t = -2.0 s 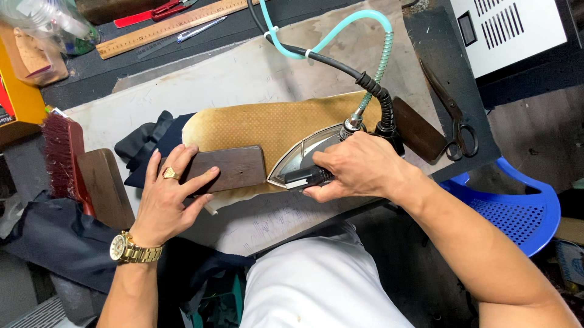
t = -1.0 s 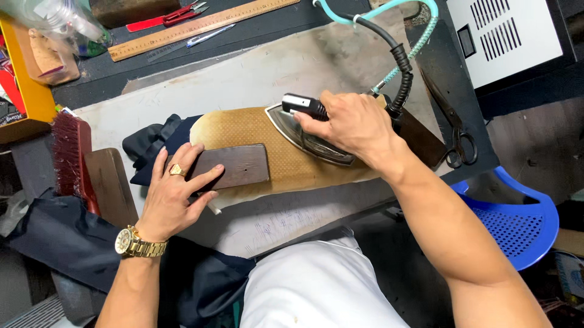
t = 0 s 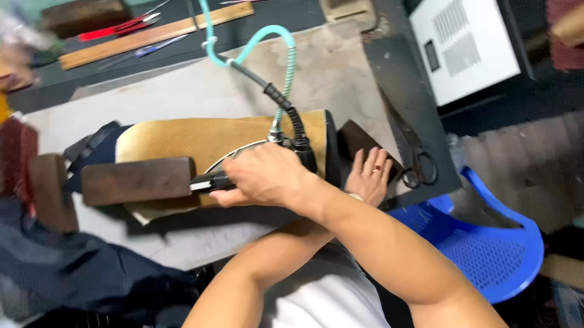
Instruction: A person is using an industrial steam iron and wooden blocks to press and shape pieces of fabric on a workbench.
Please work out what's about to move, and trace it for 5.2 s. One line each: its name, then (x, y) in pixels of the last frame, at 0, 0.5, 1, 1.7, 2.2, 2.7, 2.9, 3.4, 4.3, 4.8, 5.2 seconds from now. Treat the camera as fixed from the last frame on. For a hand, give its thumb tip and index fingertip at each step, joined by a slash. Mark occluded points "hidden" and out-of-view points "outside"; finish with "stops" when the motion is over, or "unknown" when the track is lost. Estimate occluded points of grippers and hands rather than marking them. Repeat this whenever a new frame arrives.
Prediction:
steam iron: (248, 166) (245, 172) (250, 173) (283, 194) (372, 235) (371, 136) (360, 133) (364, 138) stops
long dark wooden block: (137, 181) (137, 181) (137, 181) (137, 181) (137, 181) (138, 177) (141, 175) (138, 174) (115, 79) stops
dark wooden block: (367, 150) (376, 171) (220, 266) (252, 146) (234, 170) (238, 167) (238, 167) (258, 168) (221, 75) stops
scorched tan pressing cloth: (219, 146) (219, 146) (219, 146) (219, 146) (219, 146) (219, 146) (219, 146) (219, 146) (219, 146) (216, 124) (184, 62)
navy jacket sleeve: (99, 153) (99, 153) (99, 153) (99, 153) (99, 153) (99, 153) (99, 153) (99, 153) (99, 153) (85, 143) (43, 79)
dark padded sleeve board: (330, 146) (330, 146) (330, 146) (330, 146) (330, 146) (330, 146) (330, 146) (330, 146) (321, 130) (316, 121) (288, 65)
left hand: (380, 179)/(387, 162) (384, 189)/(384, 158) (238, 282)/(231, 244) (255, 170)/(260, 134) (230, 182)/(242, 163) (175, 202)/(170, 147) (149, 199)/(150, 156) (142, 198)/(145, 159) (171, 205)/(166, 195) (188, 191)/(179, 188) (139, 182)/(134, 170)
right hand: (215, 197)/(244, 177) (217, 204)/(246, 183) (220, 209)/(252, 184) (250, 224)/(284, 209) (370, 229)/(368, 229) (362, 113)/(382, 138) (346, 105)/(360, 107) (252, 189)/(249, 162) (275, 173)/(282, 150) (333, 116)/(324, 133) (310, 59)/(302, 66)

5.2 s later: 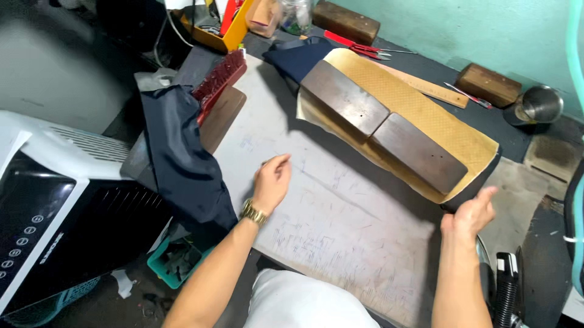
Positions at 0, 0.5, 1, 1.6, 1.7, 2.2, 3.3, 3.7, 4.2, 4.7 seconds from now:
brown wooden block: (223, 118) (223, 118) (223, 118) (223, 118) (223, 118) (223, 118) (223, 118) (223, 118) (224, 119) (287, 216)
navy sleeve with satin lining and white interfacing: (187, 164) (190, 182) (292, 244) (315, 249) (318, 248) (278, 186) (317, 200) stops
left hand: (286, 168)/(288, 156) (229, 205)/(225, 206) (255, 182)/(259, 174) (269, 196)/(274, 193) (269, 192)/(276, 194) (271, 255)/(308, 259) (253, 191)/(256, 180) (224, 135)/(217, 122) (228, 139)/(205, 124) (266, 215)/(290, 201)
right hand: (494, 192)/(476, 186) (284, 232)/(291, 216) (364, 269)/(376, 252) (310, 220)/(323, 199) (286, 218)/(298, 199) (318, 204)/(314, 203) (362, 269)/(359, 268) (337, 250)/(346, 246) (297, 243)/(302, 235) (292, 255)/(309, 238)

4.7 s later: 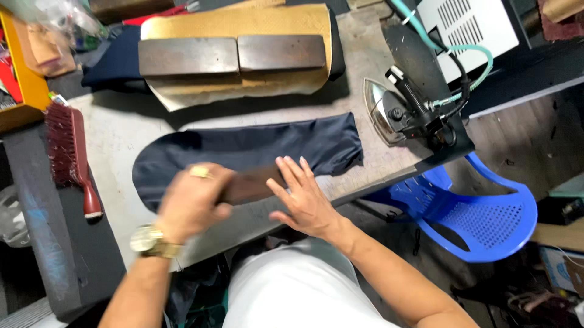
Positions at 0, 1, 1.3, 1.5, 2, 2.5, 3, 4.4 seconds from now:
steam iron: (400, 111) (400, 111) (395, 111) (406, 120) (293, 190) (246, 195) (252, 193) (400, 115)
brown wooden block: (239, 188) (327, 168) stops
left hand: (223, 205)/(229, 173) (238, 206)/(225, 193) (254, 202)/(250, 188) (232, 210)/(221, 197) (219, 222)/(210, 203) (206, 227)/(195, 206) stops
right hand: (271, 208)/(268, 182) (414, 128)/(417, 116) (395, 96)/(402, 91) (408, 103)/(413, 103) (298, 177)/(304, 171) (231, 208)/(253, 199) (239, 198)/(262, 192) (350, 143)/(356, 139)

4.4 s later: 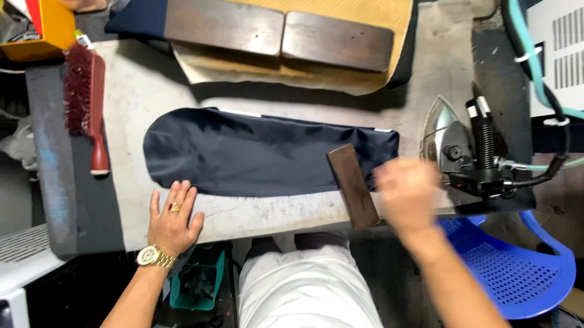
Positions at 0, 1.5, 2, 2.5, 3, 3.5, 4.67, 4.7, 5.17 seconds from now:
brown wooden block: (353, 187) (353, 187) (353, 187) (251, 222) (297, 177) (128, 182) (118, 201) stops
navy sleeve with satin lining and white interfacing: (269, 153) (272, 165) (291, 163) stops
left hand: (202, 213)/(196, 189) (144, 132)/(143, 134) (255, 167)/(258, 146) (278, 228)/(282, 203) (304, 192)/(307, 175) (147, 193)/(125, 179) (169, 165)/(139, 151) (165, 167)/(142, 154) (208, 284)/(228, 266)
right hand: (385, 168)/(394, 165) (398, 165)/(404, 151) (329, 172)/(338, 159) (323, 178)/(334, 162) (334, 174)/(341, 163) (334, 174)/(341, 165) (333, 195)/(334, 189) (334, 196)/(336, 190) (309, 194)/(308, 190)

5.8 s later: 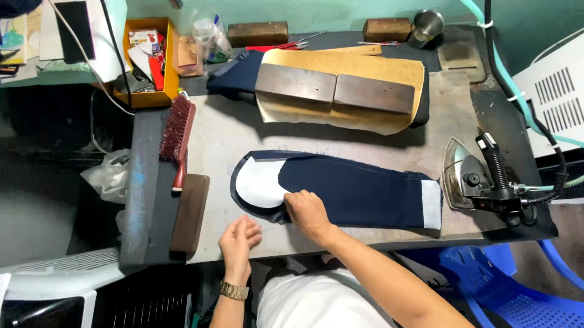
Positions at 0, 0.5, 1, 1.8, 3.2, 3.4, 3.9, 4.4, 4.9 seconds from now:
long dark wooden block: (296, 83) (296, 83) (306, 84) (301, 154) stops
dark wooden block: (374, 94) (374, 94) (409, 109) (386, 187) stops
scorched tan pressing cloth: (338, 91) (338, 91) (338, 91) (347, 111) (356, 165) (356, 165) (357, 171) (368, 164) (353, 159)
navy jacket sleeve: (235, 75) (235, 75) (235, 75) (235, 75) (296, 109) (294, 110) (249, 90) stops
navy sleeve with satin lining and white interfacing: (336, 191) (326, 199) stops
left hand: (244, 218)/(251, 215) (268, 159)/(266, 147) (308, 113)/(324, 78) (279, 128)/(276, 138) (216, 95)/(213, 106) (210, 95)/(210, 105) (308, 151)/(307, 152) (314, 135)/(318, 134) (298, 120)/(299, 116)
right hand: (292, 202)/(291, 205) (346, 138)/(352, 126) (389, 132)/(390, 111) (384, 182)/(383, 175) (388, 122)/(399, 104) (381, 124)/(391, 105) (413, 156)/(417, 161) (387, 162)/(382, 155) (395, 156)/(392, 157)

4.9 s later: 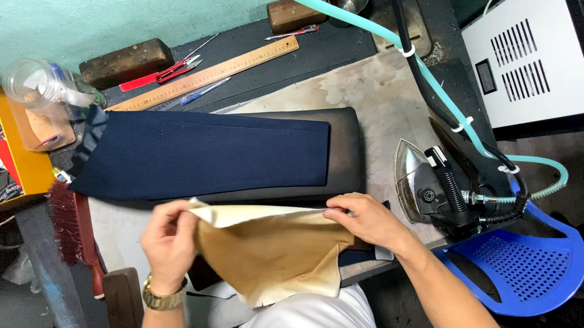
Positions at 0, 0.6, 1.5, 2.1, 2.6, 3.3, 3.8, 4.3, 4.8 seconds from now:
steam iron: (433, 190) (433, 190) (430, 191) (423, 187) (275, 166) (301, 143) (361, 134) (258, 155) (292, 136)
long dark wooden block: (204, 275) (204, 275) (204, 275) (189, 230) (173, 180) (180, 173) (181, 175) (168, 176) (178, 170)
scorched tan pressing cloth: (272, 251) (274, 162) (264, 170) stops
left hand: (193, 211)/(193, 205) (289, 150)/(289, 124) (137, 294)/(109, 290) (216, 238)/(204, 213) (204, 188)/(193, 166) (206, 186)/(196, 165) (206, 188)/(197, 165) (200, 186)/(185, 165) (201, 185)/(187, 165)
right hand: (329, 212)/(327, 208) (294, 169)/(299, 148) (431, 191)/(456, 162) (439, 149)/(450, 175) (248, 151)/(284, 145) (285, 115)/(322, 110) (350, 98)/(377, 101) (228, 141)/(266, 133) (271, 108)/(304, 105)

